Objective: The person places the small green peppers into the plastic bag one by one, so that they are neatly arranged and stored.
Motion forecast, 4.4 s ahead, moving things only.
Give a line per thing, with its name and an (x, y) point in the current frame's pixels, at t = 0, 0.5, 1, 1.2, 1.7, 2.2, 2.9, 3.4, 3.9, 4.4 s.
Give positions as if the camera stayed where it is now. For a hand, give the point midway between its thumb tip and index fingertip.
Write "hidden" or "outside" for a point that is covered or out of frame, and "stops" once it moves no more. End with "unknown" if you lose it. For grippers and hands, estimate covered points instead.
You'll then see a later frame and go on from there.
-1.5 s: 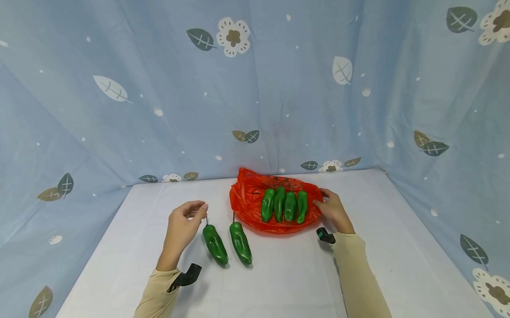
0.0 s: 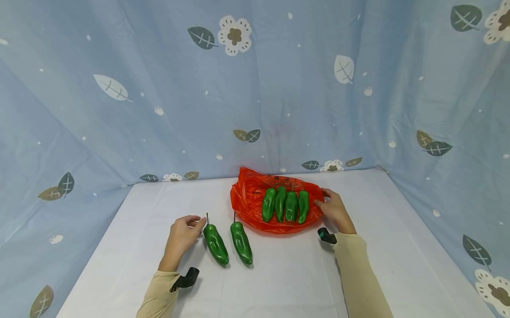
small green pepper: (216, 245) (216, 245) (216, 245) (217, 245) (217, 245) (217, 245) (217, 245) (216, 243) (213, 239) (212, 234)
left hand: (199, 221) (202, 226) (205, 229) (207, 230) (209, 231) (209, 232) (209, 230) (210, 230) (207, 224) (207, 221)

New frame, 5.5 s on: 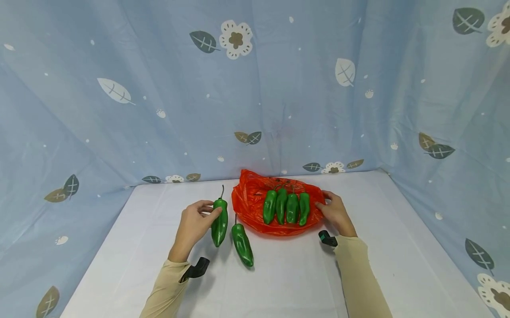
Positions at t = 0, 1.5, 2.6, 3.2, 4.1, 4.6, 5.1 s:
small green pepper: (219, 222) (238, 200) (253, 197) (254, 200) (257, 204) (258, 204) (261, 207)
left hand: (215, 207) (235, 187) (251, 184) (254, 188) (257, 194) (258, 195) (262, 199)

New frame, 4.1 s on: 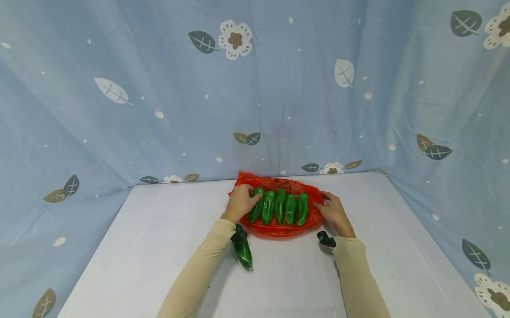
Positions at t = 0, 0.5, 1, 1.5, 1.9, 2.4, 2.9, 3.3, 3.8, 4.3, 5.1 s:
left hand: (256, 194) (257, 195) (261, 199) (261, 200) (260, 202) (260, 192) (252, 188) (243, 190) (235, 198) (230, 209) (228, 224)

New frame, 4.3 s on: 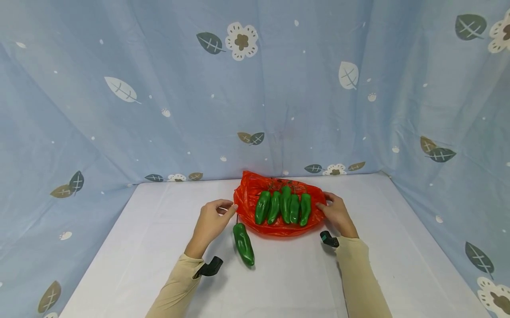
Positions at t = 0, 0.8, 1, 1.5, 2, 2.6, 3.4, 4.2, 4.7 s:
small green pepper: (244, 245) (244, 245) (244, 245) (244, 245) (244, 245) (244, 245) (239, 245) (228, 242) (224, 238)
left hand: (234, 207) (231, 222) (230, 224) (228, 227) (232, 231) (238, 233) (232, 232) (224, 228) (219, 225)

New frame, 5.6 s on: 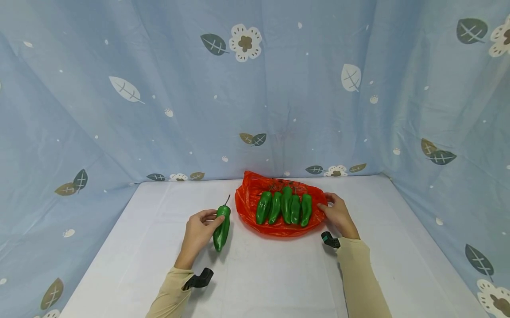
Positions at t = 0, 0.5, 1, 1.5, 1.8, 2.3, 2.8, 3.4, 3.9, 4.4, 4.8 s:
small green pepper: (222, 228) (222, 221) (226, 212) (231, 206) (234, 202) (239, 197) (245, 194) (251, 193) (253, 197) (253, 200) (253, 201)
left hand: (218, 215) (219, 209) (224, 200) (229, 194) (231, 191) (237, 185) (245, 181) (251, 182) (253, 185) (253, 189) (254, 192)

